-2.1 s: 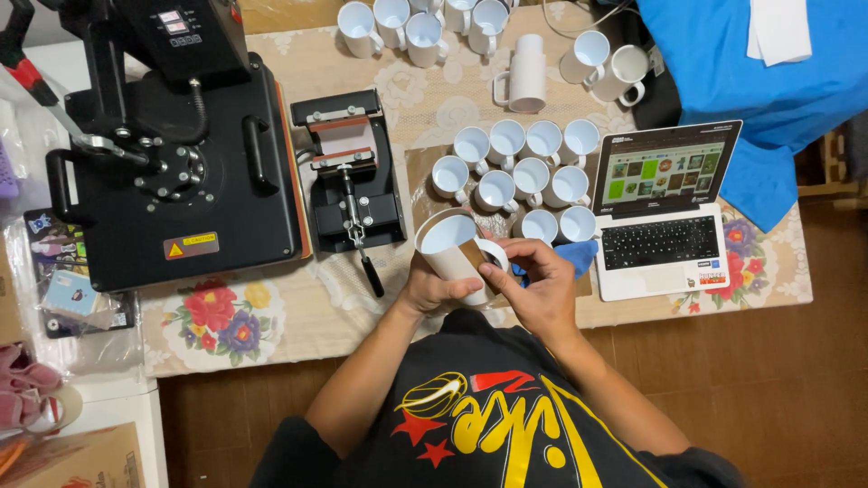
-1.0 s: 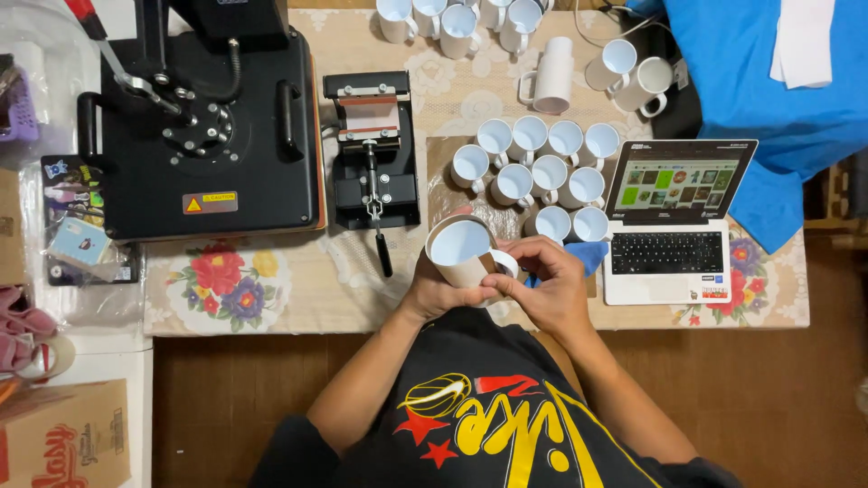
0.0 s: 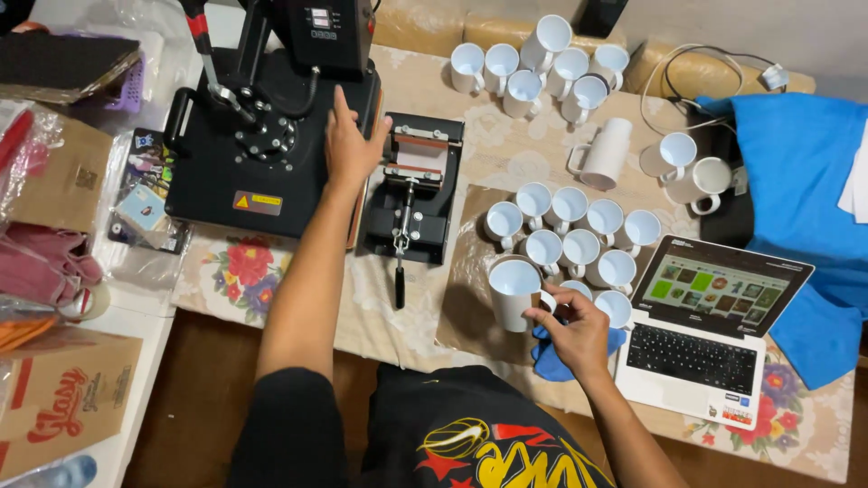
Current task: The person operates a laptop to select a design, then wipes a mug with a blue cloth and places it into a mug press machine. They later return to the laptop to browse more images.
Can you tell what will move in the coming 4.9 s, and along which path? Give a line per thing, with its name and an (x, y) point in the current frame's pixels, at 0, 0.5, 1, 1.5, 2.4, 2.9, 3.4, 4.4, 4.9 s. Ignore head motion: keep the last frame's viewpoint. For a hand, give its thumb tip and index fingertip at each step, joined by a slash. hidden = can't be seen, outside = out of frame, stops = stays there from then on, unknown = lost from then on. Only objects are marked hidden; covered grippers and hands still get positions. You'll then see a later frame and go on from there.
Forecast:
white mug wrapped in transfer paper: (517, 294) (492, 248) (490, 182) (466, 178) (461, 174) (453, 172) (448, 171) (441, 169) (431, 166)
left hand: (387, 119)/(336, 85) (370, 80)/(333, 38) (377, 222)/(366, 209) (413, 300)/(399, 279) (413, 302)/(400, 283) stops
right hand: (530, 312)/(548, 306) (484, 249)/(504, 251) (491, 184)/(492, 172) (480, 175)/(473, 171) (477, 174)/(470, 170) (470, 174)/(461, 169) (462, 171)/(456, 168) (451, 168)/(447, 164) (429, 162)/(431, 160)

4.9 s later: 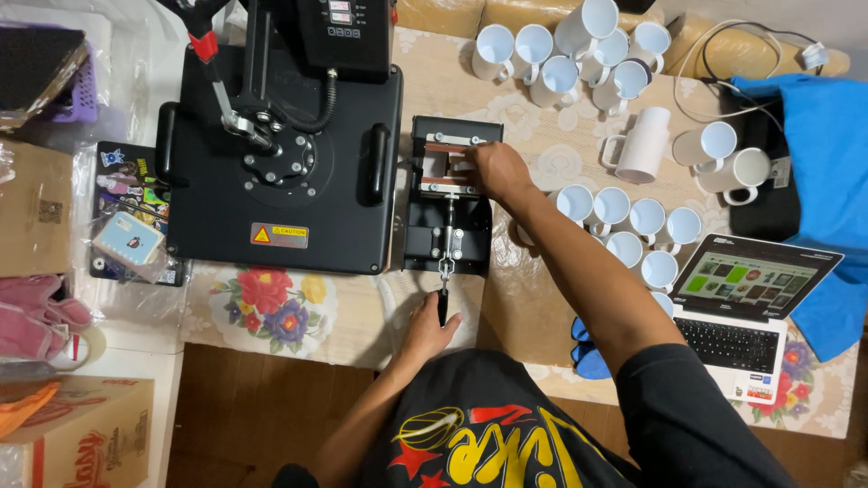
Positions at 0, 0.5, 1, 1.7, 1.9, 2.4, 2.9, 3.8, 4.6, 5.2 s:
black mug press lever handle: (442, 306) (443, 308) (443, 327) (462, 199) (461, 186) (452, 201) stops
small blue wiping cloth: (589, 352) (589, 352) (589, 352) (589, 352) (589, 352) (630, 347) (605, 350) (567, 326) (549, 325) (549, 325)
left hand: (461, 316)/(440, 298) (461, 316)/(441, 296) (468, 351)/(438, 316) (478, 184)/(469, 188) (475, 171)/(465, 174) (523, 296)/(508, 271) (588, 408)/(593, 368) (656, 370)/(663, 346) (705, 393)/(699, 362) (692, 387)/(676, 364)
right hand: (469, 170)/(471, 168) (460, 160)/(462, 162) (435, 168)/(448, 154) (522, 325)/(528, 321) (541, 335)/(545, 332) (616, 345)/(663, 350) (607, 361)/(614, 352) (723, 413)/(730, 392) (726, 405)/(726, 392) (739, 407)/(734, 395)

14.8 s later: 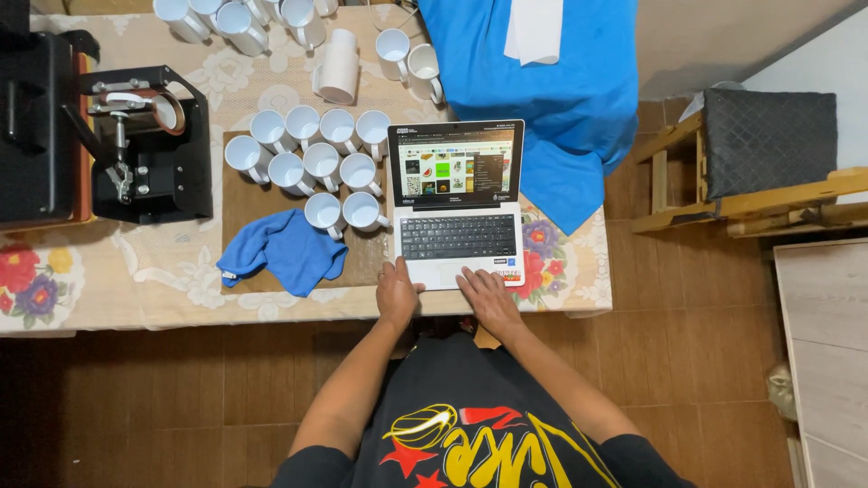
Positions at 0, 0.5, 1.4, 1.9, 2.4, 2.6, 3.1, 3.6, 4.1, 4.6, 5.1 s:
left hand: (424, 286)/(400, 260) (433, 280)/(404, 243) (435, 249)/(411, 224) (437, 258)/(412, 224) (428, 284)/(412, 224) (426, 284)/(413, 225) stops

